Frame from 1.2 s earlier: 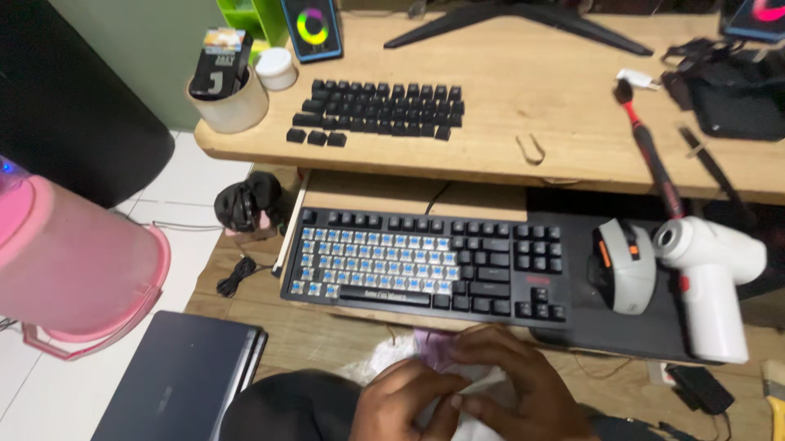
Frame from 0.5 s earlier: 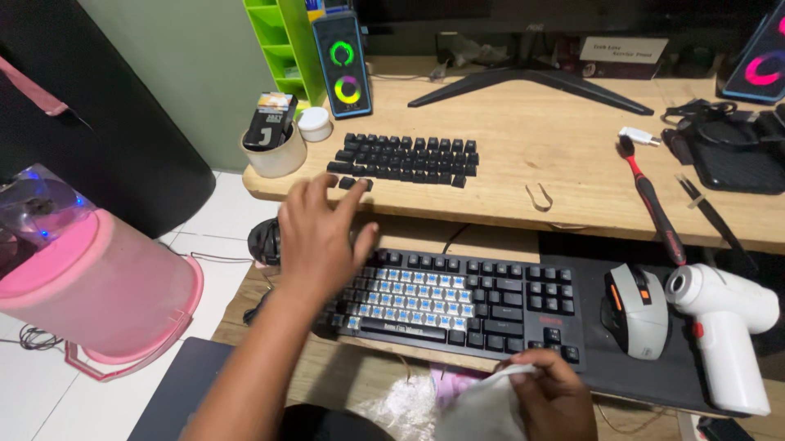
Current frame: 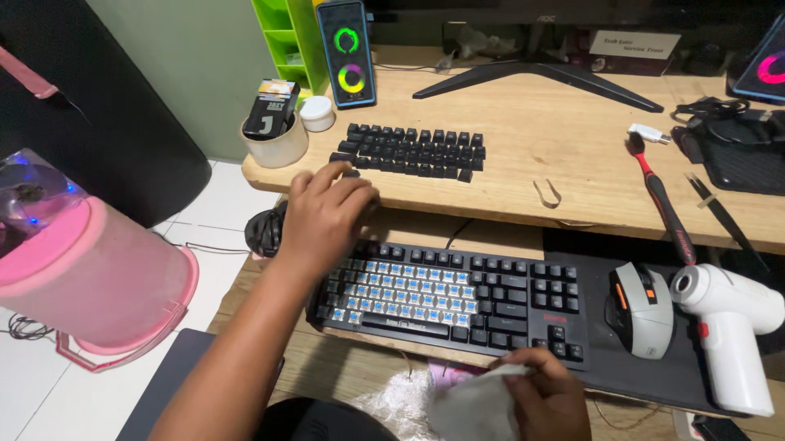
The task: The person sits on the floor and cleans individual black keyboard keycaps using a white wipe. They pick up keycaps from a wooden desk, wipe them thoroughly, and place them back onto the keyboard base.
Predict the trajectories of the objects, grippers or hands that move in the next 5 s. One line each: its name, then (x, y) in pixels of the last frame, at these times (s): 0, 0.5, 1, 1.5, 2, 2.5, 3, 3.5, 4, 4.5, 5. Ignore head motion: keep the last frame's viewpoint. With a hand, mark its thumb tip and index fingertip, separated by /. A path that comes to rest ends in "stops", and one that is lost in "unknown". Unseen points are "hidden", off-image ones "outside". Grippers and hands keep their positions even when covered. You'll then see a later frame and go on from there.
black keycap: (406, 267) (454, 373) (466, 383) (464, 386) (445, 390) (421, 396) (397, 401) (421, 439) (425, 417) (410, 403) (446, 395)
white wipe: (476, 407) (460, 438) (468, 440) outside (471, 435) outside (468, 415) (471, 417) (473, 425) (470, 398) (496, 391)
left hand: (368, 214)/(372, 194) (445, 399)/(449, 380) (456, 404)/(457, 388) (454, 403)/(456, 392) (438, 396)/(436, 360) (436, 373)/(465, 383) (436, 397)/(439, 393) (465, 431)/(459, 421) (467, 414)/(467, 403) (443, 391)/(453, 388) (446, 407)/(439, 367)
right hand: (509, 375)/(507, 361) (465, 395)/(460, 374) (466, 395)/(461, 377) (462, 400)/(460, 386) (503, 378)/(487, 377) (467, 399)/(458, 361) (478, 437)/(478, 387) (479, 427)/(481, 415) (487, 410)/(470, 374) (478, 402)/(474, 404) (501, 396)/(486, 364)

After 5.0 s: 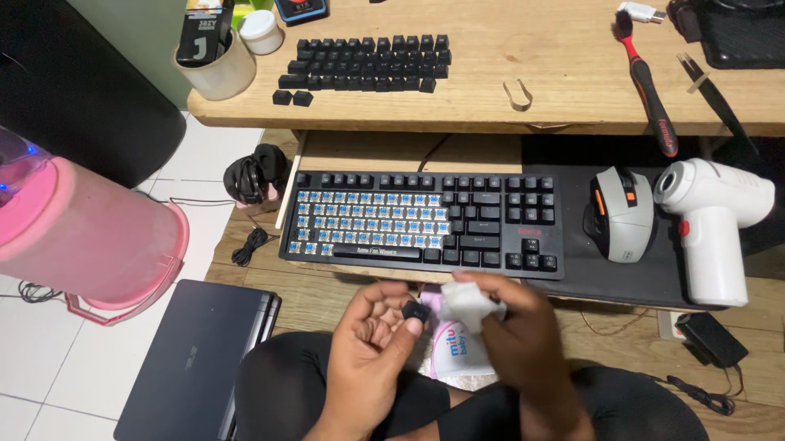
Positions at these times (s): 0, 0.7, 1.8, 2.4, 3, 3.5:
white wipe: (469, 306) (456, 342) (465, 340) (447, 362) (442, 354) (446, 356)
left hand: (417, 325)/(408, 287) (420, 341)/(409, 314) (423, 329)/(413, 315) (429, 329)/(424, 325) (413, 316)/(414, 295) (417, 322)/(416, 305)
right hand: (474, 311)/(458, 281) (444, 330)/(439, 312) (467, 300)/(445, 297) (436, 324)/(428, 313) (453, 302)/(433, 299) (441, 300)/(426, 295)

